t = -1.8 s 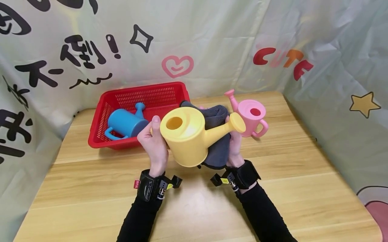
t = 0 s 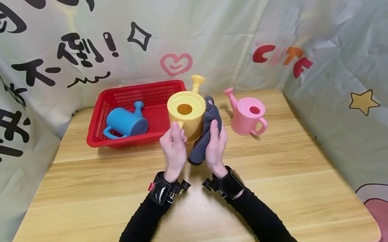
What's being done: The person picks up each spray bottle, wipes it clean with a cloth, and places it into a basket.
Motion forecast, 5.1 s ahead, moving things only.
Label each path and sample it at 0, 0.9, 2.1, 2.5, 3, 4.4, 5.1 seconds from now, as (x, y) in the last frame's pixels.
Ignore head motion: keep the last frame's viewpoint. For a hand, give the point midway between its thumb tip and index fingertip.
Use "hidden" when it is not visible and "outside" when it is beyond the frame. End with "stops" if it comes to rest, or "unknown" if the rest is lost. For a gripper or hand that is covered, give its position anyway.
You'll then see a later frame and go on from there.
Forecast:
yellow watering can: (187, 114) (194, 118) (193, 115) (190, 115) (186, 114) (179, 110) (178, 112)
dark gray cloth: (207, 129) (217, 126) (213, 129) (210, 129) (208, 125) (205, 117) (201, 112)
left hand: (183, 133) (204, 142) (196, 141) (195, 140) (191, 137) (183, 133) (182, 131)
right hand: (217, 111) (226, 105) (222, 112) (219, 112) (215, 112) (203, 117) (201, 116)

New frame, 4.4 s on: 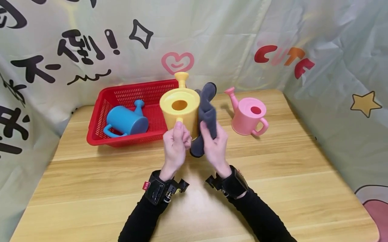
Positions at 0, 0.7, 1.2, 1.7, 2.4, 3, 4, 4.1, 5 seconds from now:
yellow watering can: (181, 110) (180, 111) (190, 113) (167, 108) (174, 108) (197, 117) (202, 122) (201, 122) (157, 88)
dark gray cloth: (207, 116) (203, 111) (215, 116) (195, 116) (203, 121) (220, 125) (202, 157) (202, 157) (208, 123)
left hand: (185, 133) (183, 131) (189, 138) (176, 135) (179, 141) (179, 142) (171, 126) (170, 126) (153, 91)
right hand: (205, 116) (202, 115) (214, 109) (194, 123) (206, 120) (219, 107) (222, 120) (221, 119) (230, 106)

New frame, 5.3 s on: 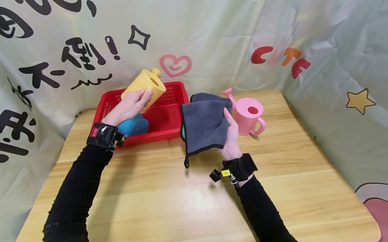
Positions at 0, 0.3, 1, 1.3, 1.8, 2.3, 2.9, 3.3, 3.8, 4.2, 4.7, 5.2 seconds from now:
yellow watering can: (146, 87) (155, 105) (157, 103) (161, 108) (161, 105) (152, 101) stops
dark gray cloth: (205, 123) (205, 123) (206, 123) (205, 123) (206, 123) (207, 122) (207, 122) (208, 121) (209, 121) (212, 119) (262, 108) (295, 105)
left hand: (153, 98) (151, 98) (149, 94) (157, 100) (156, 100) (146, 97) (140, 94) (139, 96) (138, 97) (149, 85) (204, 110) (257, 139)
right hand: (225, 107) (225, 106) (226, 107) (226, 107) (226, 106) (227, 106) (228, 105) (228, 105) (229, 105) (233, 102) (292, 92) (329, 94)

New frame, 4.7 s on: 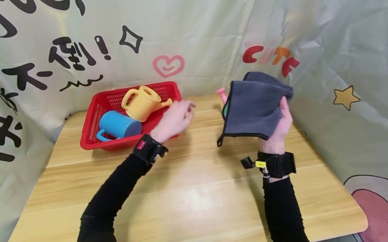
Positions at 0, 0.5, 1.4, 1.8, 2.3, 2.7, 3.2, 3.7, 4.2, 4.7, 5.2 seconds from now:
dark gray cloth: (255, 106) (286, 103) (291, 101) (289, 101) (248, 104) (215, 110) (205, 113) (211, 111) (206, 113) (212, 112) (207, 111)
pink watering can: (222, 95) (222, 95) (235, 112) (227, 126) (211, 119) (198, 120) (184, 109) (194, 118) (183, 109) (193, 116) (184, 109)
left hand: (198, 110) (250, 137) (239, 126) (223, 130) (201, 124) (194, 125) (191, 118) (189, 125) (186, 114) (187, 125) (189, 119)
right hand: (283, 90) (318, 91) (325, 93) (319, 92) (264, 94) (216, 106) (189, 124) (210, 109) (191, 125) (211, 110) (197, 120)

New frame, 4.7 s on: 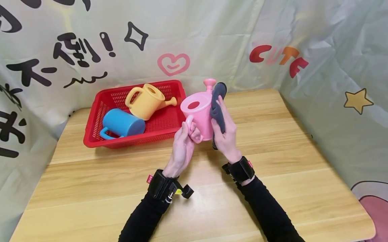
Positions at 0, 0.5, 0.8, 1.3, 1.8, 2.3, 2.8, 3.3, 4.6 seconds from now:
pink watering can: (199, 116) (190, 109) (200, 115) (190, 109) (199, 114) (190, 107) (199, 114) (196, 111) (193, 108)
left hand: (192, 125) (194, 119) (194, 127) (194, 117) (194, 127) (195, 117) (196, 129) stops
right hand: (217, 110) (203, 120) (221, 107) (199, 123) (220, 108) (199, 123) (220, 109) (215, 113) (204, 122)

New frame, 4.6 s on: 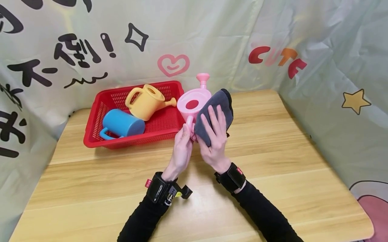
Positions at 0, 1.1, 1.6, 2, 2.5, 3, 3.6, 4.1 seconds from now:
dark gray cloth: (215, 116) (214, 113) (221, 115) (215, 113) (223, 117) (219, 121) (220, 130) (223, 120)
pink watering can: (193, 108) (193, 109) (200, 112) (193, 108) (201, 111) (194, 110) (193, 114) (202, 135)
left hand: (195, 127) (194, 128) (198, 131) (200, 126) (197, 132) (186, 126) (171, 128) (180, 120)
right hand: (203, 122) (204, 121) (221, 110) (205, 121) (227, 108) (221, 109) (224, 109) (224, 114)

